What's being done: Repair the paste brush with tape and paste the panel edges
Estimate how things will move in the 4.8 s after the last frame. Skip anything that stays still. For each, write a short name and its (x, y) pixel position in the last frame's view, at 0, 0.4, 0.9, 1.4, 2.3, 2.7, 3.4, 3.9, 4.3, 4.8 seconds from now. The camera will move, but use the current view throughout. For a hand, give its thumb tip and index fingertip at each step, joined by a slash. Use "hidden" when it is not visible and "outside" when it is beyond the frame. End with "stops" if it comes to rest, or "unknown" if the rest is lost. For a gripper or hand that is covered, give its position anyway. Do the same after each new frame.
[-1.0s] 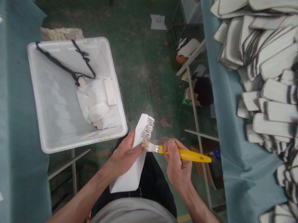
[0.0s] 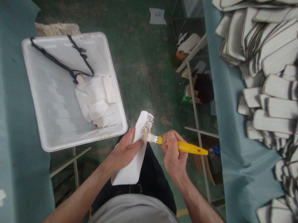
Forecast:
yellow-handled paste brush: (175, 144) (174, 142) (180, 127) (174, 131) (166, 136) (163, 138) (164, 138) (185, 134) (191, 136) (191, 141)
white fabric strip with dark marks: (135, 151) (135, 148) (138, 148) (137, 142) (134, 150) (133, 151) (132, 146) (132, 153) (133, 156) (134, 159)
left hand: (144, 140)/(147, 130) (143, 138)/(146, 127) (144, 137)/(146, 128) (143, 132)/(145, 125) (141, 141)/(143, 132) (140, 142)/(141, 134) (137, 137)/(139, 129) (141, 136)/(140, 126) (144, 139)/(142, 128) (146, 143)/(144, 129)
right hand: (173, 126)/(168, 142) (174, 123)/(170, 138) (178, 122)/(174, 134) (173, 116)/(168, 129) unknown

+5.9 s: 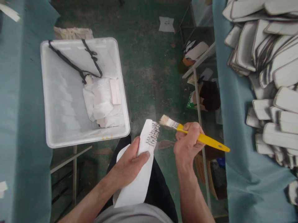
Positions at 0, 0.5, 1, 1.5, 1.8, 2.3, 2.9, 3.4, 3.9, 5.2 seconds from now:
yellow-handled paste brush: (192, 133) (187, 149) (174, 138) (180, 126) (176, 127) (186, 137) (188, 144) (188, 142) (187, 142) hidden
white fabric strip with dark marks: (141, 166) (139, 157) (140, 160) (141, 162) (141, 162) (128, 160) (130, 165) (133, 168) (137, 168) (32, 116)
left hand: (149, 150)/(151, 140) (145, 147)/(148, 138) (145, 149)/(149, 140) (144, 149)/(147, 144) (145, 150)/(147, 144) (137, 141)/(136, 132) (141, 146)/(139, 135) (146, 151)/(145, 140) (151, 153)/(150, 144) outside
right hand: (191, 123)/(183, 137) (180, 130)/(174, 144) (174, 126)/(168, 137) (178, 123)/(173, 134) (176, 121)/(172, 132) (189, 128)/(191, 140) (186, 127)/(186, 140) (184, 132)/(188, 144) (188, 131)/(188, 143) unknown

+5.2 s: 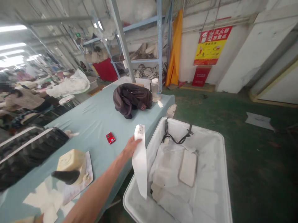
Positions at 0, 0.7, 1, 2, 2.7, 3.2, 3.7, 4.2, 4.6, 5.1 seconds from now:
white fabric strip with dark marks: (140, 159) (139, 141) (141, 137) (141, 149) stops
left hand: (142, 136)/(142, 138) (143, 118)/(142, 117) (144, 130)/(144, 128) unknown

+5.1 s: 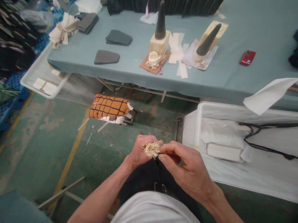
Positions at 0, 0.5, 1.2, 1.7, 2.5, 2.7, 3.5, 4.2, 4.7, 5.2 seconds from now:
yellow-handled paste brush: (149, 149) (149, 148) (151, 138) (151, 136) (146, 131) (147, 133) (142, 131) (149, 139) stops
left hand: (164, 146)/(154, 152) (160, 143)/(152, 149) (163, 141)/(157, 149) (158, 137)/(152, 141) (151, 128)/(146, 135) (155, 128)/(149, 136) (149, 128)/(142, 135) (159, 133)/(151, 140) (159, 138)/(152, 140) (159, 137)/(152, 139)
right hand: (161, 152)/(159, 156) (163, 152)/(160, 156) (160, 137)/(157, 141) (162, 133)/(158, 136) (166, 129)/(167, 138) (161, 131)/(160, 139) (179, 133)/(179, 144) (171, 130)/(165, 132) (165, 131)/(162, 135) (163, 132)/(160, 134)

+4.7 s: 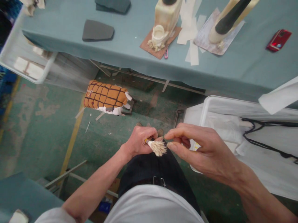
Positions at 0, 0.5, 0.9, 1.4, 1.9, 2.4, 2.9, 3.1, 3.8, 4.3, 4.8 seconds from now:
yellow-handled paste brush: (150, 143) (151, 141) (153, 139) (151, 138) (153, 138) (147, 137) (150, 138) (151, 138) (147, 135) (149, 141) (150, 142)
left hand: (160, 142)/(152, 143) (160, 140)/(152, 141) (160, 137)/(153, 139) (159, 135)/(151, 138) (158, 135)/(152, 139) (154, 133)/(146, 138) (159, 134)/(151, 139) (159, 134)/(151, 139) (152, 134)/(147, 139) (161, 134)/(153, 140) (163, 134)/(155, 142)
right hand: (170, 142)/(166, 146) (167, 142)/(163, 143) (167, 140)/(164, 143) (167, 136)/(165, 136) (167, 135)/(172, 142) (202, 132)/(203, 143) (167, 141)/(167, 146) (168, 139)/(168, 145) (190, 125)/(187, 130) (170, 135)/(171, 143) (172, 135)/(169, 137)

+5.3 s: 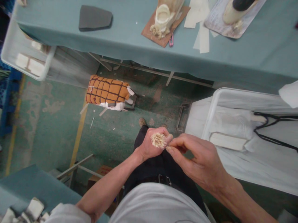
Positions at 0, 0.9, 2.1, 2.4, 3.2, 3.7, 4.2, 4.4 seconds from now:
yellow-handled paste brush: (158, 141) (163, 143) (163, 140) (162, 137) (162, 138) (160, 135) (161, 137) (161, 138)
left hand: (174, 135)/(166, 144) (181, 136)/(172, 144) (178, 133)/(173, 140) (177, 131)/(172, 138) (174, 130)/(169, 140) (172, 129)/(168, 138) unknown
right hand: (171, 145)/(172, 151) (174, 145)/(177, 153) (157, 177)/(152, 183) (157, 174)/(152, 178) (147, 167)/(144, 172) (141, 163)/(145, 170) (143, 158)/(145, 165) (144, 157)/(144, 164)

